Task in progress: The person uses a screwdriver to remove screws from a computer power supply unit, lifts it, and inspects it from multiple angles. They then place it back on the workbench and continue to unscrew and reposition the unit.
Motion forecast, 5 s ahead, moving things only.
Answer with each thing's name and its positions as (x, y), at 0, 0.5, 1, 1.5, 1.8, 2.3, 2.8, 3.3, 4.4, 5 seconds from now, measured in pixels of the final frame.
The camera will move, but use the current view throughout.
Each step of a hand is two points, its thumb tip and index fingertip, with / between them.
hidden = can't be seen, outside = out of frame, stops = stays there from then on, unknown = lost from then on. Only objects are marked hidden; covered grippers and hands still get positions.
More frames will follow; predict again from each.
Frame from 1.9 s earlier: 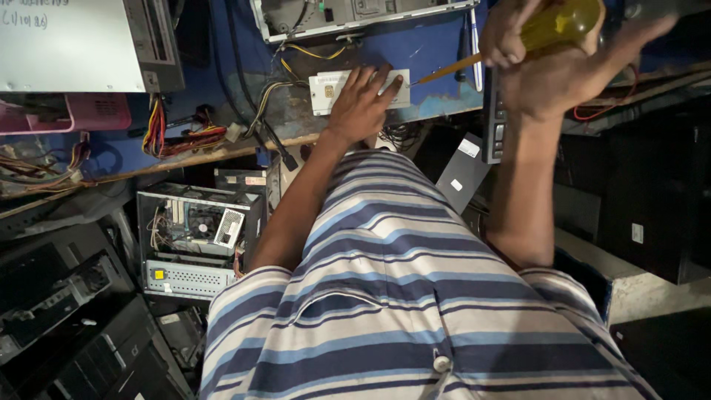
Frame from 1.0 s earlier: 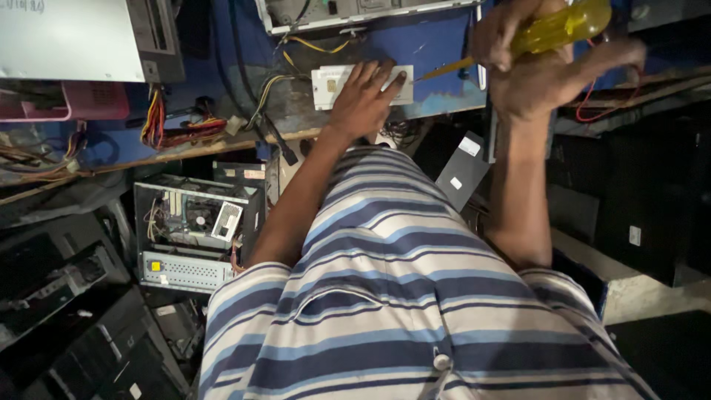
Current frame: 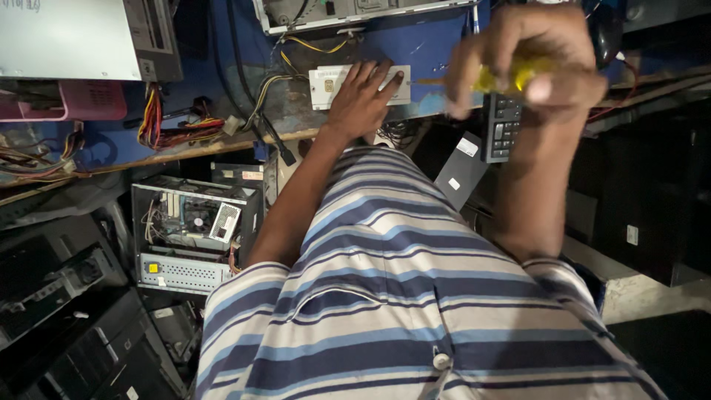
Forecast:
long yellow screwdriver: (489, 80) (480, 82) (443, 74) (500, 94) (605, 150) (615, 186) (613, 187) (612, 198) hidden (566, 124)
left hand: (383, 107)/(398, 74) (383, 107)/(399, 74) (380, 106)/(397, 72) (396, 118)/(395, 78) (413, 81)/(421, 67) (412, 74)/(414, 71) (415, 66)/(419, 65) (412, 72)/(412, 72) (344, 78)/(343, 67) (341, 86)/(338, 75)
right hand: (533, 79)/(505, 85) (573, 62)/(528, 71) (505, 53)/(516, 88) (623, 77)/(590, 85) outside/(690, 206) outside/(690, 240) outside/(684, 235) outside/(682, 243) unknown

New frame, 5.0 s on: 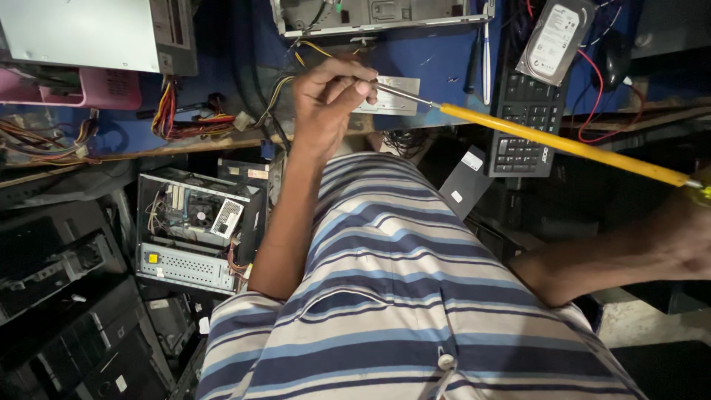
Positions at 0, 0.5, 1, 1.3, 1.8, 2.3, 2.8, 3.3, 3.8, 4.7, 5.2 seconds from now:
long yellow screwdriver: (572, 146) (573, 147) (571, 133) (571, 127) (529, 79) (413, 81) (396, 76) (311, 65) (291, 71) (297, 86) (306, 70)
left hand: (366, 88)/(364, 77) (369, 93)/(367, 82) (366, 93)/(364, 82) (363, 95)/(360, 81) (331, 119)/(313, 67) (332, 117)/(318, 69) (334, 118)/(319, 70) (336, 117)/(320, 73) (334, 118)/(318, 77) (335, 116)/(319, 72) (335, 117)/(323, 78)
right hand: outside outside/(704, 219) outside/(687, 211) outside/(687, 201) outside/(657, 96) (541, 41)/(495, 60) (491, 30)/(457, 43) (294, 32)/(315, 73) (291, 56)/(303, 89) (290, 63)/(294, 79) (293, 92)/(297, 86)

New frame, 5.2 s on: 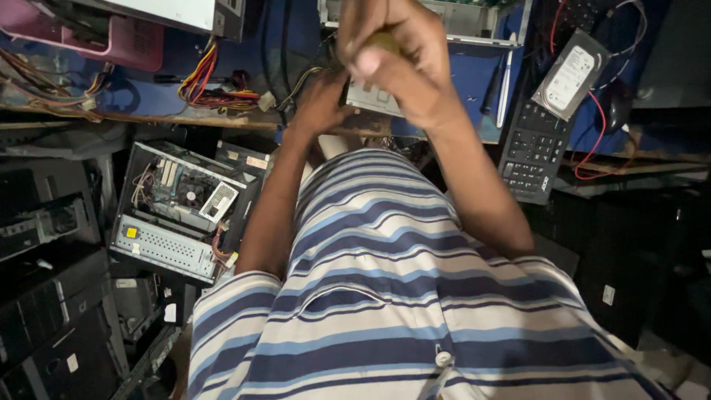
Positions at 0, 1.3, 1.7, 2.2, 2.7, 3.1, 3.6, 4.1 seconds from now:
long yellow screwdriver: (381, 44) (376, 23) (380, 26) (382, 56) (384, 50) (378, 55) (395, 39) (370, 67)
left hand: (355, 112)/(349, 73) (356, 112)/(346, 67) (357, 113)/(348, 64) (355, 111)/(347, 65) (357, 111)/(349, 65) (356, 111)/(348, 67) (356, 111)/(351, 61) (372, 77)/(369, 67)
right hand: (369, 61)/(364, 61) (378, 42)/(365, 37) outside/(371, 42) (393, 21)/(375, 36) (385, 58)/(374, 74) (402, 19)/(382, 36) (437, 5)/(415, 19) (383, 87)/(379, 41)

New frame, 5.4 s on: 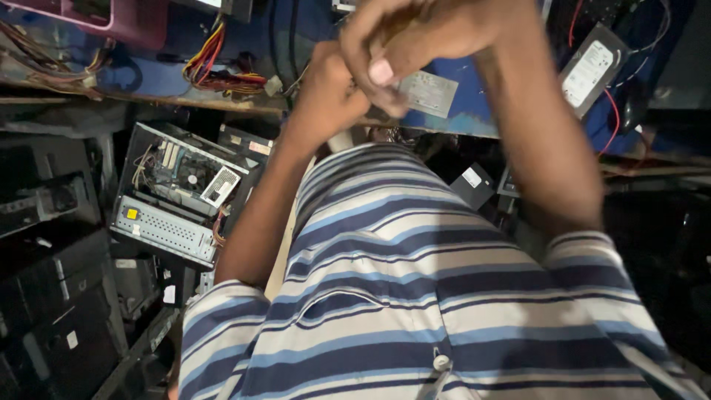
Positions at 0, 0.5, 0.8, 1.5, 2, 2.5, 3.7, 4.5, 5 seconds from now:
long yellow screwdriver: (398, 24) (402, 90) (409, 65) (473, 65) (592, 177) (553, 193) (533, 185) (543, 197) (570, 215)
small silver power supply unit: (418, 92) (418, 92) (401, 95) (405, 77) (416, 75) (402, 95) (395, 81) (401, 86) (401, 86)
left hand: (377, 80)/(376, 62) (381, 93)/(376, 57) (363, 100)/(376, 58) (365, 97)/(361, 44) (390, 97)/(393, 55) (392, 89)/(385, 69) (374, 117)/(392, 98) (446, 113)/(453, 92) (447, 88)/(458, 75)
right hand: (372, 68)/(381, 87) (389, 47)/(401, 96) (391, 28)/(412, 78) (628, 30)/(550, 57) outside/(676, 194) (646, 170)/(615, 191) (606, 158)/(588, 178) (618, 180)/(596, 200) (636, 209)/(617, 225)

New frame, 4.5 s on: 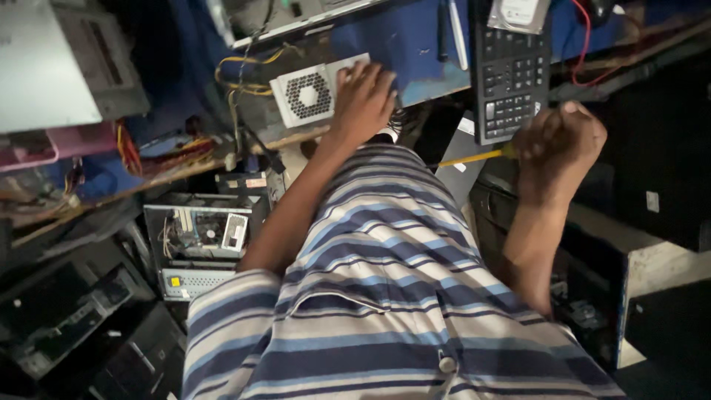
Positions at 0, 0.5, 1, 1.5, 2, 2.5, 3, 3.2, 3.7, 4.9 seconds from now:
long yellow screwdriver: (502, 152) (548, 157) (550, 145) (562, 120) (487, 126) (491, 128) (492, 126) (492, 124) (488, 101) (484, 105)
left hand: (391, 95)/(389, 72) (398, 61)/(403, 43) (406, 56)/(402, 49) (353, 121)/(349, 115) (312, 132)/(311, 125) (306, 132)/(307, 124) (308, 132)/(309, 125) (307, 132)/(307, 125) (303, 126)/(299, 116) (374, 114)/(370, 75)
right hand: (574, 108)/(560, 136) (618, 125)/(603, 150) (636, 109)/(611, 129) outside/(672, 146) (668, 110)/(602, 139) (677, 109)/(617, 136) (664, 112)/(618, 127) (652, 107)/(608, 125) (665, 72)/(613, 93) (595, 99)/(574, 112)

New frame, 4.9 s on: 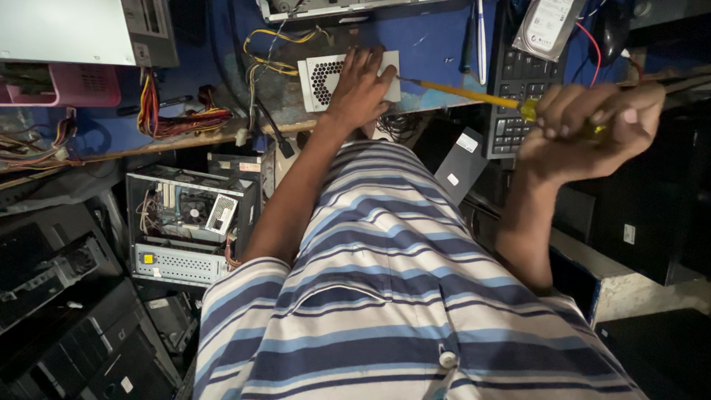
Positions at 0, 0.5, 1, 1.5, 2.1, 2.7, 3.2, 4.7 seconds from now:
long yellow screwdriver: (513, 104) (496, 80) (485, 56) (485, 42) (511, 14) (509, 36) (505, 28) (474, 64)
left hand: (387, 107)/(390, 67) (389, 105)/(393, 64) (442, 78)/(448, 70) (422, 80)/(450, 70) (437, 67)/(448, 59) (432, 72)/(442, 69) (428, 72)/(445, 66) (435, 72)/(445, 59)
right hand: (626, 109)/(602, 120) (594, 64)/(562, 71) (485, 17)/(454, 47) (502, 33)/(466, 62) (513, 37)/(503, 60) (504, 36)/(499, 67) (496, 54)/(479, 62) (503, 30)/(476, 43)

